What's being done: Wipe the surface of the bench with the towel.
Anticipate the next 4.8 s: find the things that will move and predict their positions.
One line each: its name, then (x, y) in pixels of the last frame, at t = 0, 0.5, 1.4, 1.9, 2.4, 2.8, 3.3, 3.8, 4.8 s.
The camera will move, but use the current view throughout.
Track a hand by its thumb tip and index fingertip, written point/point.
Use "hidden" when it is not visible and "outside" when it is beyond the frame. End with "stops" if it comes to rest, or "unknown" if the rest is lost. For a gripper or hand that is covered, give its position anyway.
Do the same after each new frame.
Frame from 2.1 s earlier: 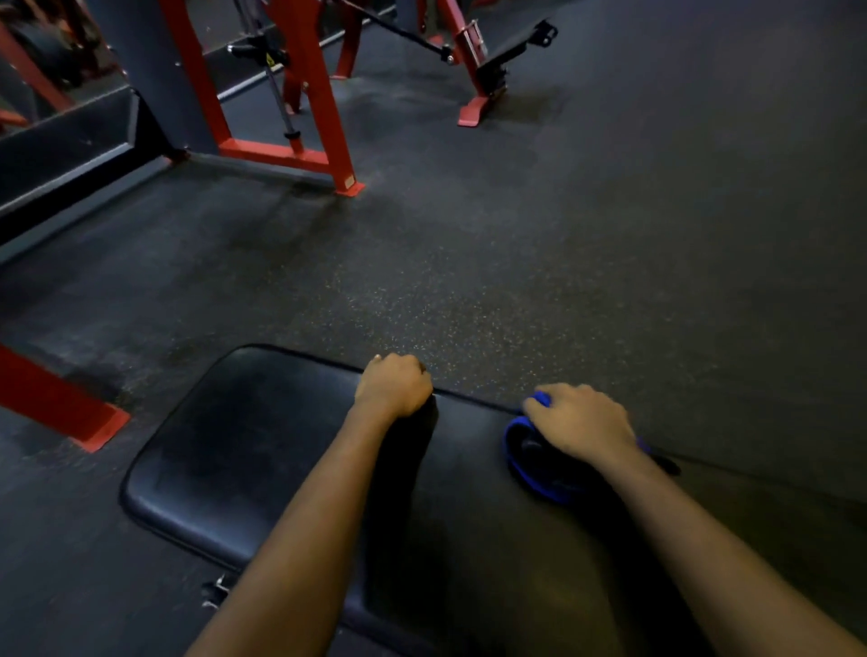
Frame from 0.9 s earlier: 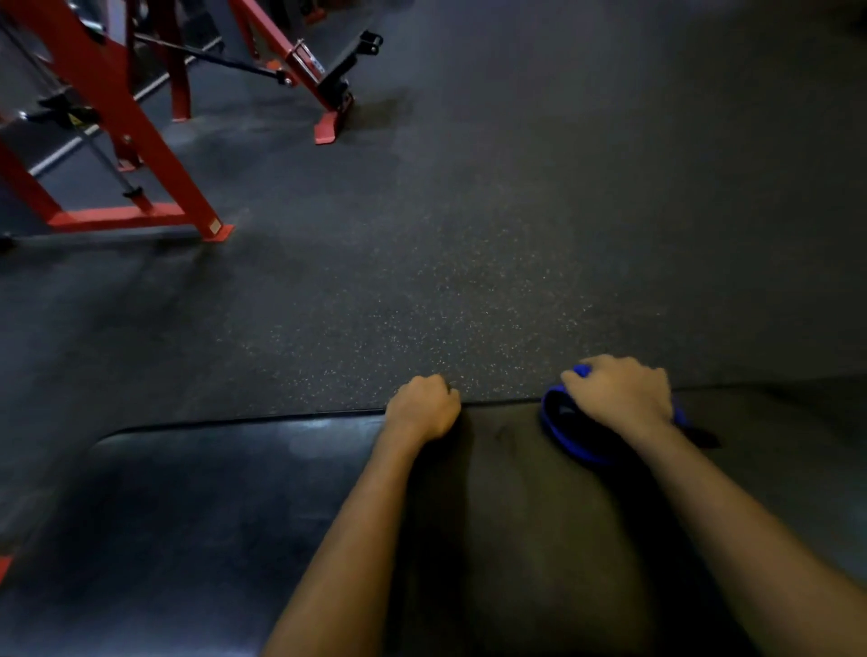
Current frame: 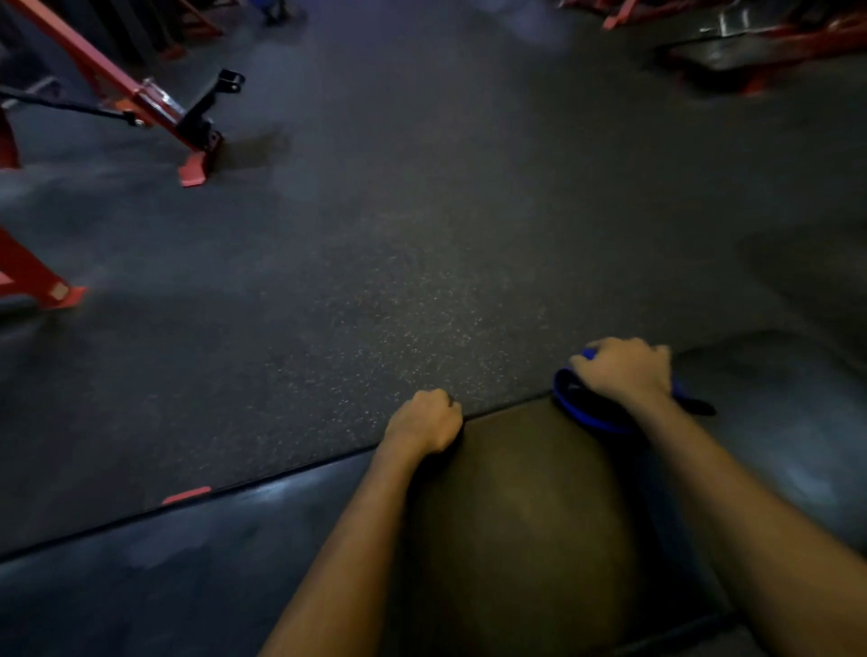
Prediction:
blue and black towel: (604, 400) (619, 397) (766, 358) (811, 385) outside outside outside (836, 549) (750, 592)
left hand: (453, 403)/(445, 416) (521, 381)/(515, 401) (648, 350)/(617, 366) (643, 351)/(625, 364) (643, 352)/(617, 366) (644, 356)/(617, 364) (644, 355)/(607, 354) (636, 379)/(607, 367) (493, 631)/(482, 584)
right hand: (577, 355)/(590, 356) (589, 357)/(592, 357) (734, 324)/(733, 323) (829, 338)/(837, 343) outside outside outside (836, 533)/outside (762, 575)/(809, 552)

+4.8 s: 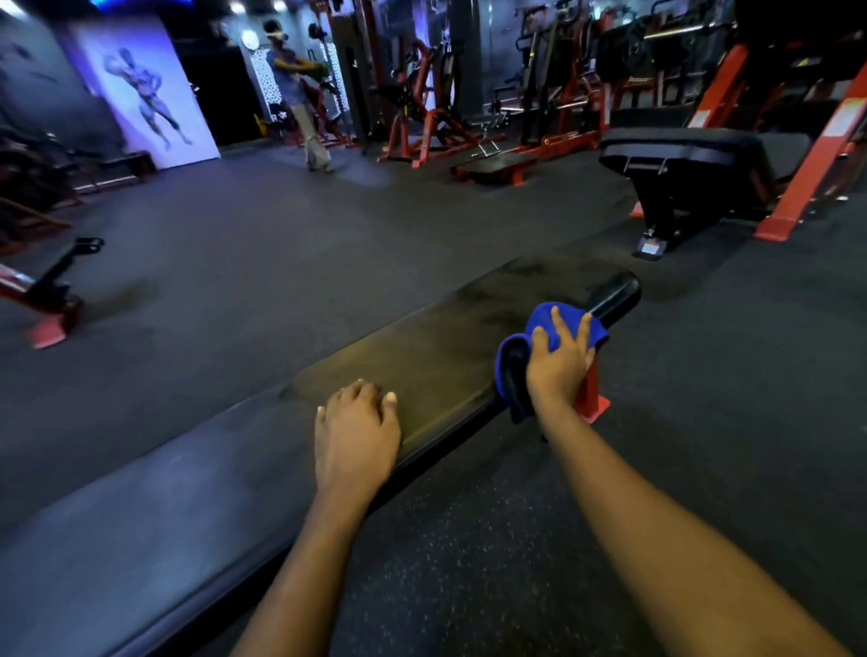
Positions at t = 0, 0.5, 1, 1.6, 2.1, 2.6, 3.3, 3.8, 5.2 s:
blue and black towel: (542, 351) (532, 364) (475, 412) (386, 471) (283, 550) (283, 552) outside outside outside
left hand: (382, 394)/(376, 391) (349, 444)/(345, 429) (301, 470)/(309, 465) (186, 556)/(196, 550) (109, 620)/(119, 625) outside outside outside outside
right hand: (537, 331)/(555, 312) (516, 350)/(520, 330) (451, 400)/(453, 379) (347, 472)/(355, 438) (226, 567)/(241, 515) (232, 561)/(253, 511) outside outside outside

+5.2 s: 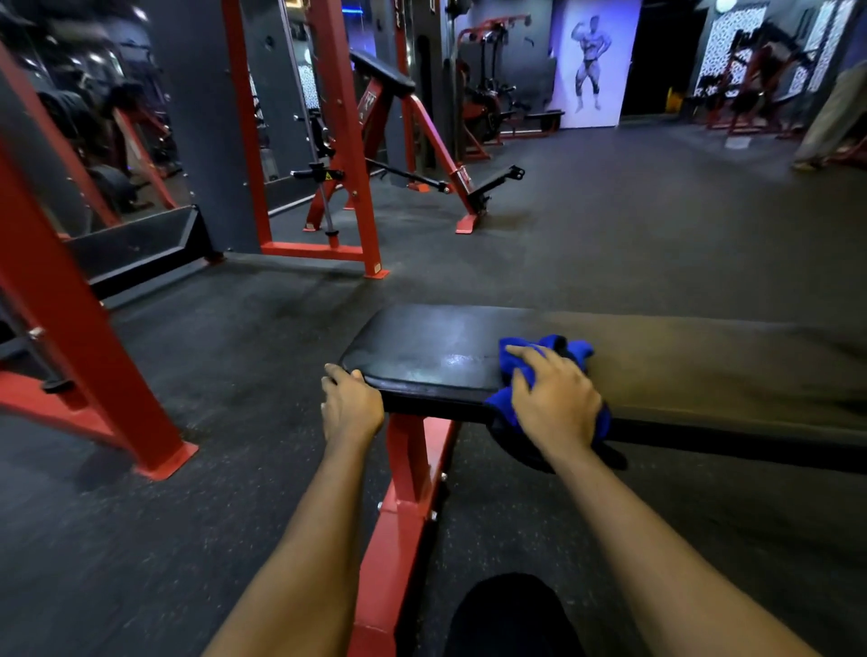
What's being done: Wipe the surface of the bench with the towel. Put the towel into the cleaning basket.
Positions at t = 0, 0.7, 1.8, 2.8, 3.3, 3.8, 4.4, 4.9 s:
blue and black towel: (545, 397) (556, 247) outside hidden hidden hidden hidden hidden
left hand: (352, 373)/(324, 369) (531, 199)/(523, 205) outside unknown
right hand: (518, 372)/(512, 351) (572, 184)/(577, 202) outside unknown

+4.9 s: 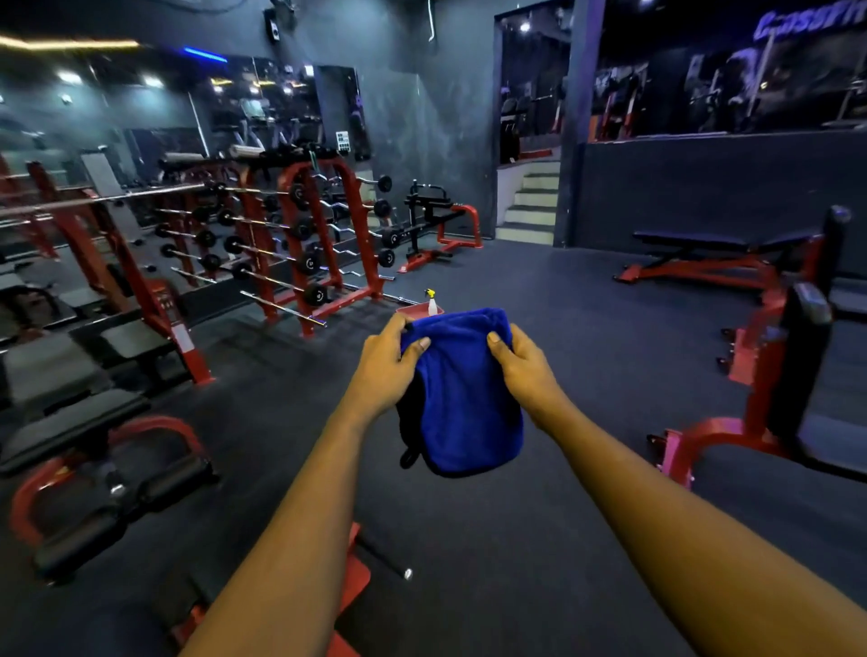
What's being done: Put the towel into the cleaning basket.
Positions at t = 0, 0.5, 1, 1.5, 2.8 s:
blue and black towel: (463, 393) (442, 275) (424, 234) (417, 211) (406, 256)
left hand: (426, 338)/(419, 338) (420, 246)/(419, 246) (409, 214)/(408, 215) (405, 197)/(405, 197) (400, 252)/(399, 252)
right hand: (490, 331)/(478, 329) (454, 243)/(447, 246) (433, 214)/(430, 219) (423, 198)/(419, 199) (410, 256)/(412, 254)

